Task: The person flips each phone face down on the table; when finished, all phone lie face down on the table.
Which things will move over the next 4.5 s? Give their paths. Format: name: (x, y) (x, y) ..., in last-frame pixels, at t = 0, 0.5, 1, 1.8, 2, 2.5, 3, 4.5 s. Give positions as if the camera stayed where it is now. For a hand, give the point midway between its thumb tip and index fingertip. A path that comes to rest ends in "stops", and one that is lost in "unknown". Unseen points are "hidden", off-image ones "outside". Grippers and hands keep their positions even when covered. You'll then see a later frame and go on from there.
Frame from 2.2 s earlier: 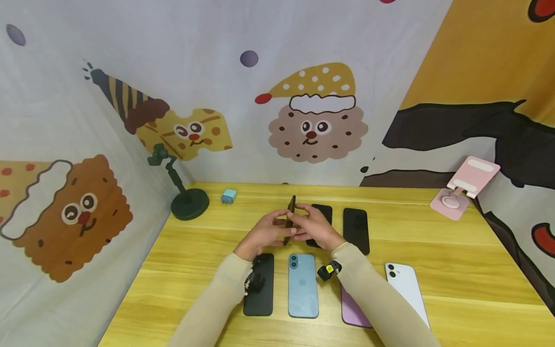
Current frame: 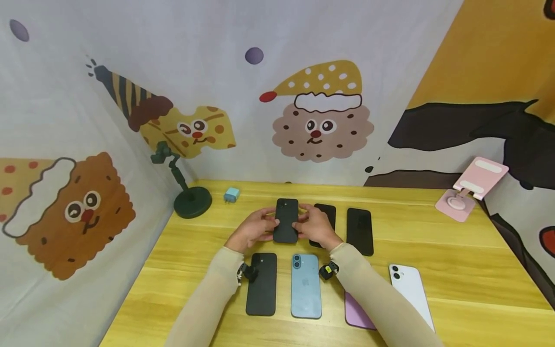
left hand: (279, 215) (278, 218) (277, 218) (292, 215) (300, 215) (316, 213) (314, 210) (331, 218)
right hand: (297, 215) (296, 215) (297, 215) (310, 212) (318, 212) (330, 214) stops

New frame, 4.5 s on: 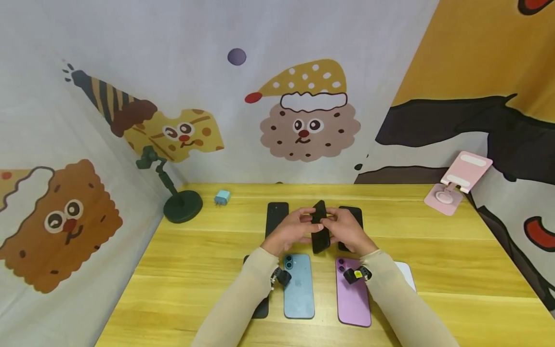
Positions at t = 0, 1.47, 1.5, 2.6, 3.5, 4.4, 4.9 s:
left hand: (321, 217) (310, 216) (310, 216) (310, 217) (323, 216) (345, 222) (348, 221)
right hand: (322, 214) (327, 213) (327, 213) (328, 217) (337, 213) (360, 217) (362, 221)

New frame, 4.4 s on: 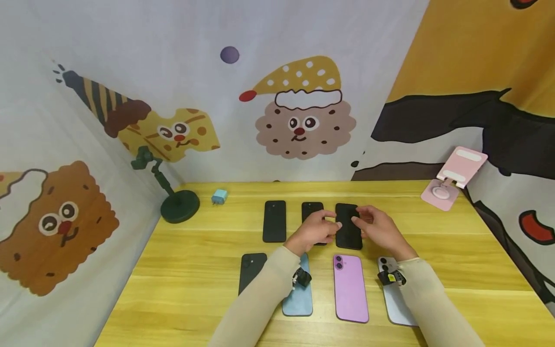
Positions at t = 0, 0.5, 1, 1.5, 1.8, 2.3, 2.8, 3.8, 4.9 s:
black phone: (349, 227) (349, 227) (349, 226) (350, 224) (352, 223) (360, 225) stops
left hand: (342, 220) (345, 219) (340, 215) (341, 215) (350, 217) (360, 223) (351, 216) stops
right hand: (356, 214) (358, 218) (357, 216) (356, 217) (356, 212) (359, 215) (364, 212) (368, 212) (369, 215)

